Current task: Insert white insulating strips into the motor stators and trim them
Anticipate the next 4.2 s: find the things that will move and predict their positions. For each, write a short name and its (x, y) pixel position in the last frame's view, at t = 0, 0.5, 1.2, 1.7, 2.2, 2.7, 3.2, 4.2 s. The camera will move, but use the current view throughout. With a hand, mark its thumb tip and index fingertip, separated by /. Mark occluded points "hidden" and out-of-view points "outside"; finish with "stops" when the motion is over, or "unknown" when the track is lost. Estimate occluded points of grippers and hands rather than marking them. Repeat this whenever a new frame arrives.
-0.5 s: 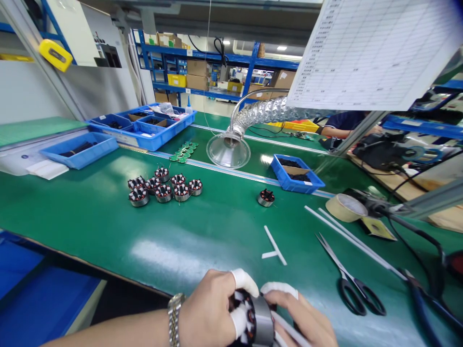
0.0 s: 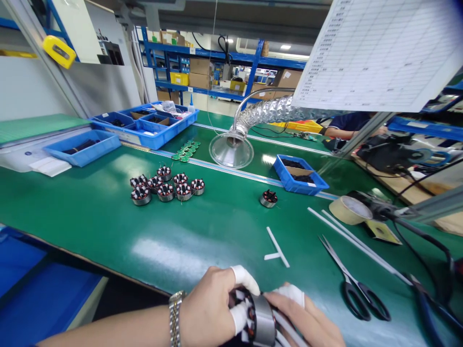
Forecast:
motor stator with copper windings: (256, 319) (251, 318) (221, 257) (247, 281) (260, 305) (253, 323) (249, 320) (240, 280)
long white insulating strip: (278, 247) (278, 247) (283, 259) (279, 284) hidden hidden hidden hidden
short white insulating strip: (272, 256) (272, 256) (272, 256) (272, 256) (272, 256) (272, 256) (272, 256) (269, 283)
left hand: (246, 311)/(260, 301) (244, 308)/(254, 297) (231, 258)/(231, 243) (242, 279)/(250, 258) (251, 308)/(252, 280) (249, 314)/(254, 298) (247, 313)/(252, 296) (242, 281)/(247, 260)

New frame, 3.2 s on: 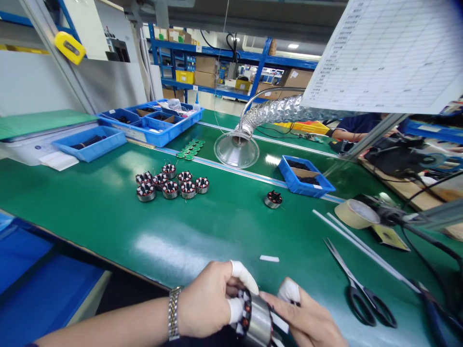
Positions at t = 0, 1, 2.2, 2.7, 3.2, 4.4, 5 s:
motor stator with copper windings: (255, 320) (243, 279) (274, 314) (264, 311) (262, 310) (248, 260) (265, 296)
short white insulating strip: (269, 258) (274, 283) hidden hidden hidden hidden hidden
left hand: (252, 313)/(257, 296) (248, 281)/(253, 260) (262, 315)/(265, 288) (254, 308)/(259, 286) (252, 303)/(262, 285) (243, 244)/(258, 252) (255, 263)/(273, 296)
right hand: (285, 313)/(261, 296) (292, 296)/(284, 293) unknown

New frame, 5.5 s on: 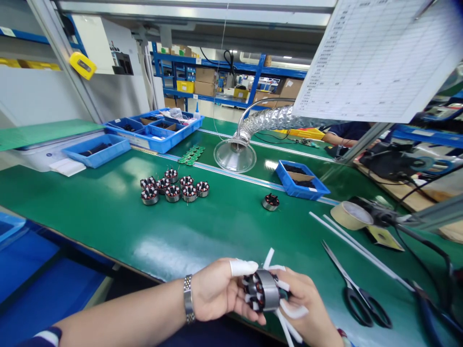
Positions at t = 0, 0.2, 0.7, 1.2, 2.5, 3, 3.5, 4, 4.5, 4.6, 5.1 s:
motor stator with copper windings: (263, 290) (264, 289) (236, 247) (240, 246) (249, 262) (254, 261) (258, 269) (264, 270) (273, 268) stops
black-handled scissors: (348, 280) (348, 280) (350, 285) (298, 296) (289, 293) (286, 288) (278, 290) (276, 284) (273, 293) (272, 292) (278, 301)
left hand: (255, 264)/(267, 289) (256, 276)/(262, 266) (235, 264)/(238, 224) (248, 243)/(247, 245) (237, 235)/(241, 224) (247, 256)/(243, 241) (250, 256)/(251, 252) (251, 256)/(253, 251) (231, 234)/(235, 229) (238, 248)/(241, 238) (246, 244)/(247, 238)
right hand: (271, 287)/(263, 292) (284, 278)/(275, 266) (359, 306)/(355, 293) (328, 312)/(317, 285) (314, 318)/(295, 290) (315, 314)/(292, 292) (310, 313)/(286, 292) (301, 301)/(282, 286) (301, 324)/(285, 296) (298, 322)/(283, 295) (303, 335)/(290, 304)

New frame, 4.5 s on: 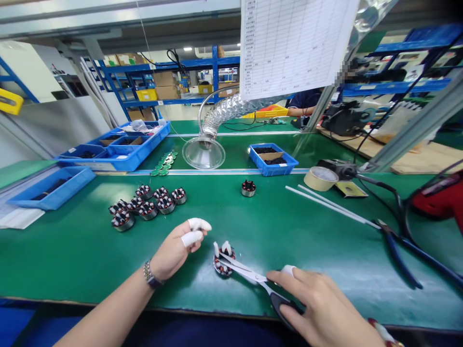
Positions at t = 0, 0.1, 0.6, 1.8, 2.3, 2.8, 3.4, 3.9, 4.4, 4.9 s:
black-handled scissors: (259, 279) (258, 278) (265, 284) (272, 264) (270, 276) (268, 289) (271, 289) (284, 301) (286, 294) (277, 274)
left hand: (206, 236)/(210, 229) (215, 247)/(218, 236) (222, 241)/(224, 234) (224, 238)/(213, 252) (231, 253)/(231, 255) (232, 249)/(228, 251) (229, 242)/(222, 248) (234, 234)/(230, 242) (226, 256)/(230, 258) (233, 256)/(231, 265)
right hand: (287, 298)/(269, 278) (285, 298)/(267, 277) (291, 308)/(274, 284) (299, 279)/(280, 262) unknown

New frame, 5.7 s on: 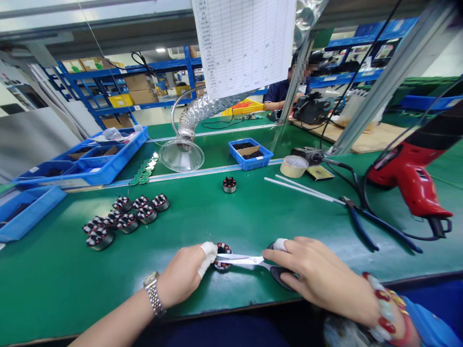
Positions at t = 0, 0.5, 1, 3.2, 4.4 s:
motor stator with copper windings: (229, 184) (229, 184) (229, 184) (229, 184) (195, 277)
black-handled scissors: (258, 260) (270, 228) (274, 213) stops
white insulating strip offcut: hidden hidden hidden (266, 235) (207, 274)
left hand: (216, 257)/(217, 267) (199, 233)/(198, 244) (226, 227)/(223, 238) (212, 199)/(211, 187) (187, 264)/(199, 261)
right hand: (282, 267)/(265, 260) (286, 239)/(272, 225) (232, 244)/(223, 232) (294, 254)/(281, 249) (223, 271)/(211, 273)

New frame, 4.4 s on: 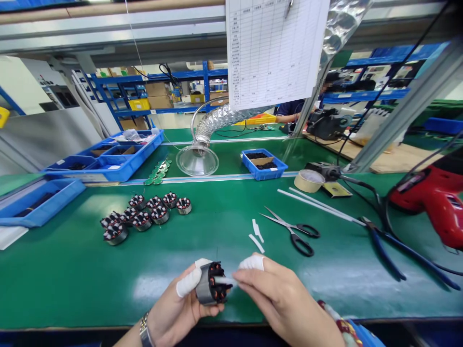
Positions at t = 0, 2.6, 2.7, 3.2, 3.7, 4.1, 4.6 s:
motor stator with copper windings: (211, 283) (232, 321) (228, 309) (204, 270) (208, 273) (221, 288) (216, 282)
white insulating strip offcut: (226, 281) hidden (242, 288) (217, 254) (221, 258) hidden hidden
white insulating strip offcut: (257, 243) (257, 243) (257, 243) (249, 252) (248, 262) (238, 277) (235, 266)
left hand: (204, 269)/(214, 268) (228, 315)/(240, 298) (225, 305)/(232, 284) (211, 268)/(212, 256) (216, 271)/(217, 258) (228, 283)/(230, 267) (223, 276)/(225, 261)

